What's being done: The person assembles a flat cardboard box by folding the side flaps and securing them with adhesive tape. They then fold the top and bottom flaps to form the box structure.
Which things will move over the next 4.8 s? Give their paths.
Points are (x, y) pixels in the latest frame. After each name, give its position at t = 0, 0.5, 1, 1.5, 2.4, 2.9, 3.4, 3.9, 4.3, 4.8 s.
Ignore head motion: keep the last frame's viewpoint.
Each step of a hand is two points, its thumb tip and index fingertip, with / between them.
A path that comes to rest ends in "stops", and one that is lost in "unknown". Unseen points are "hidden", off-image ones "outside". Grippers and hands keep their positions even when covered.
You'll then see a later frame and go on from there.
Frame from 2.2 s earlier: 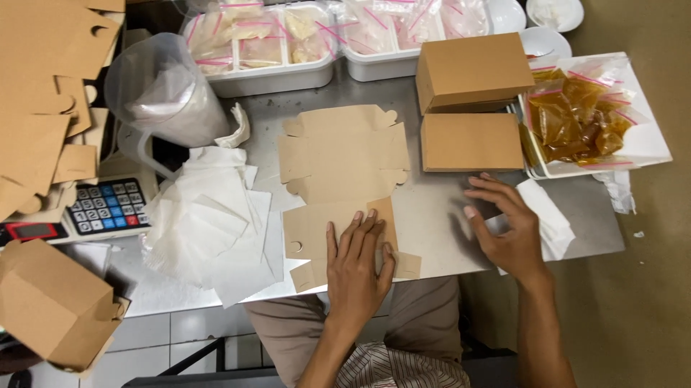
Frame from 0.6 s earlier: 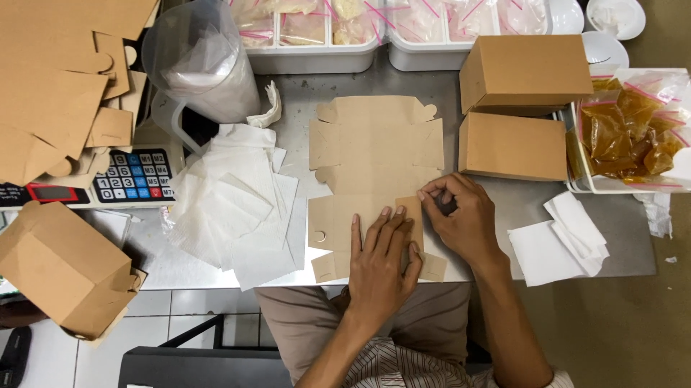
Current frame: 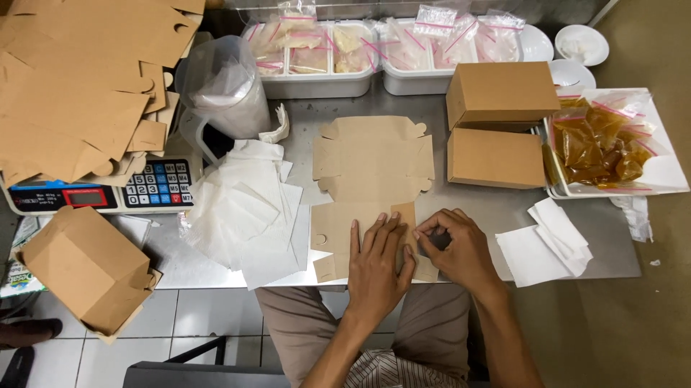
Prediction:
right hand: (418, 233)/(419, 236) (416, 251)/(418, 246) (415, 252)/(417, 245) (418, 234)/(416, 230) (415, 211)/(419, 212) (413, 200)/(418, 201) (415, 246)/(411, 233) (414, 253)/(409, 239) (415, 240)/(408, 236) (417, 221)/(416, 218)

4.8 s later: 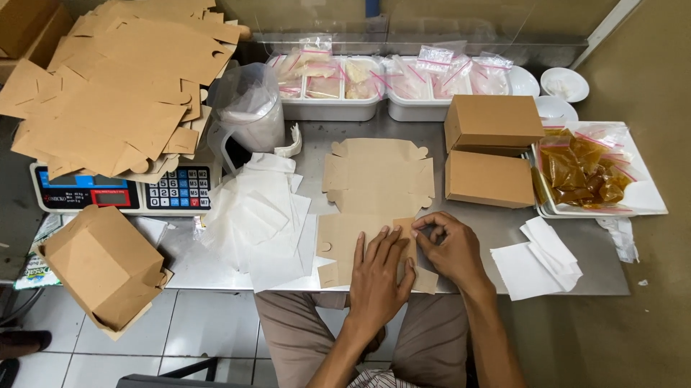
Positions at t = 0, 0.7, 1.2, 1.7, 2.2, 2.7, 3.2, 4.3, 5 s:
left hand: (409, 261)/(408, 242) (403, 258)/(407, 243) (347, 259)/(322, 231) (345, 252)/(320, 227) (373, 269)/(349, 235) (376, 271)/(366, 237) (346, 230)/(347, 214) (363, 267)/(360, 221) (355, 241)/(353, 216)
right hand: (416, 233)/(415, 231) (413, 212)/(419, 210) (413, 216)/(417, 206) (409, 216)/(409, 211) (388, 230)/(392, 221) (373, 247)/(379, 205) (369, 246)/(380, 206) (377, 244)/(384, 208) (375, 245)/(383, 209)

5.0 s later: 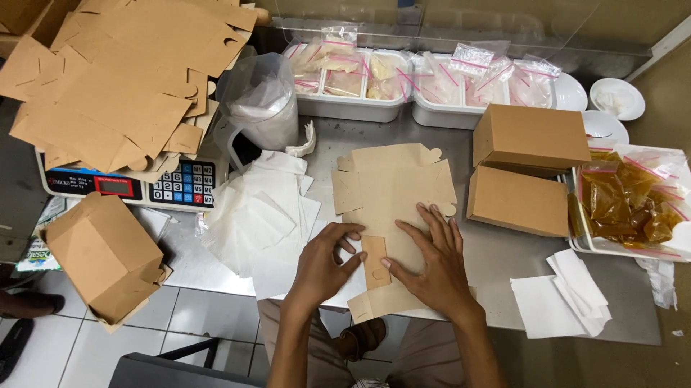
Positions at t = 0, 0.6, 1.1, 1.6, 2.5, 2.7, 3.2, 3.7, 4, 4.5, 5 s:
flat die-cut cardboard box blank: (397, 230) (394, 231) (394, 230) (395, 230) (396, 232) (396, 232) (396, 231) (396, 234) (403, 236) (403, 257) (441, 264)
left hand: (362, 258)/(363, 231) (360, 246)/(353, 228) (359, 272)/(360, 242) (363, 281)/(363, 245) (364, 261)/(363, 245) (363, 273)/(364, 246) (364, 264)/(366, 242) (367, 246)/(364, 236) (354, 266)/(370, 243) (341, 274)/(353, 265) (343, 302)/(336, 288)
right hand: (384, 264)/(396, 225) (382, 261)/(394, 224) (383, 261)/(395, 224) (384, 261)/(395, 224) (385, 260)/(395, 225) (385, 260)/(395, 224) (385, 259)/(395, 225) (388, 258)/(394, 227) (449, 259)/(411, 239) (478, 291)/(448, 278) (535, 295)/(523, 277)

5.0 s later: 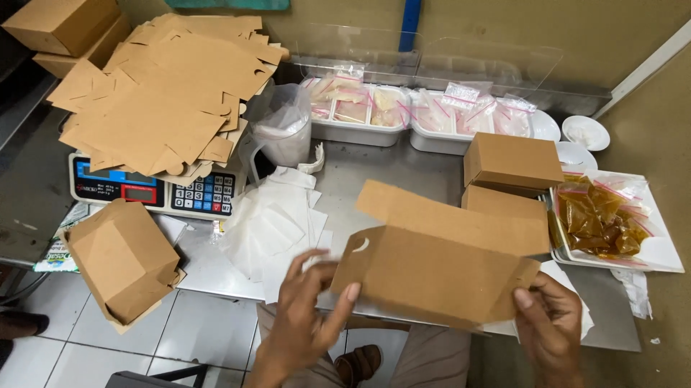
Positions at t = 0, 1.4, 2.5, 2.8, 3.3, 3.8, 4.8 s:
flat die-cut cardboard box blank: (437, 262) (388, 287) stops
left hand: (354, 288)/(347, 276) (423, 310)/(418, 264) stops
right hand: (521, 295)/(510, 280) (423, 283)/(427, 255) (431, 247)/(428, 237) (430, 269)/(423, 243) (424, 287)/(419, 245) (427, 272)/(421, 244) (429, 255)/(423, 242)

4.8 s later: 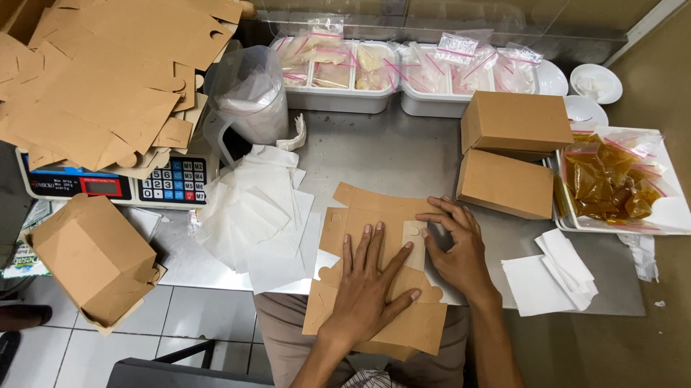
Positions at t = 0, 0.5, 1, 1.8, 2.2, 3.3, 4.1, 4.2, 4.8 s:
flat die-cut cardboard box blank: (379, 269) (379, 269) (382, 262) (395, 262) (397, 268) (386, 266) stops
left hand: (419, 291)/(412, 243) (416, 288)/(409, 248) (358, 252)/(337, 219) (371, 249)/(352, 210) (387, 281)/(380, 242) (349, 257)/(353, 207) (348, 265)/(352, 207) (347, 258)/(352, 206) (346, 234)/(347, 201)
right hand: (424, 231)/(417, 218) (419, 268)/(411, 224) (424, 241)/(418, 220) (429, 240)/(418, 222) (423, 234)/(419, 228) (375, 258)/(405, 205) stops

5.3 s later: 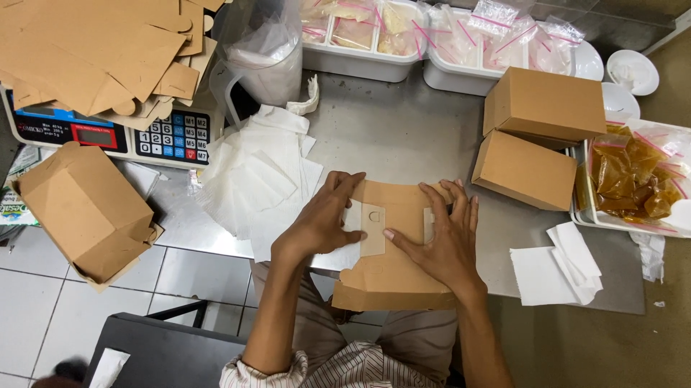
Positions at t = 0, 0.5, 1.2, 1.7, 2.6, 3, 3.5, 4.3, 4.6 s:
left hand: (358, 239)/(364, 180) (356, 258)/(362, 184) (355, 214)/(359, 174) (356, 228)/(361, 176) (355, 249)/(362, 185) (358, 217)/(358, 179) (360, 211)/(360, 180) (363, 257)/(372, 205) (365, 255)/(372, 210)
right hand: (385, 237)/(421, 186) (383, 239)/(421, 186) (382, 239)/(420, 186) (383, 239)/(421, 186) (383, 238)/(421, 185) (384, 238)/(421, 186) (384, 239)/(421, 186) (401, 225)/(421, 191) (407, 226)/(420, 194)

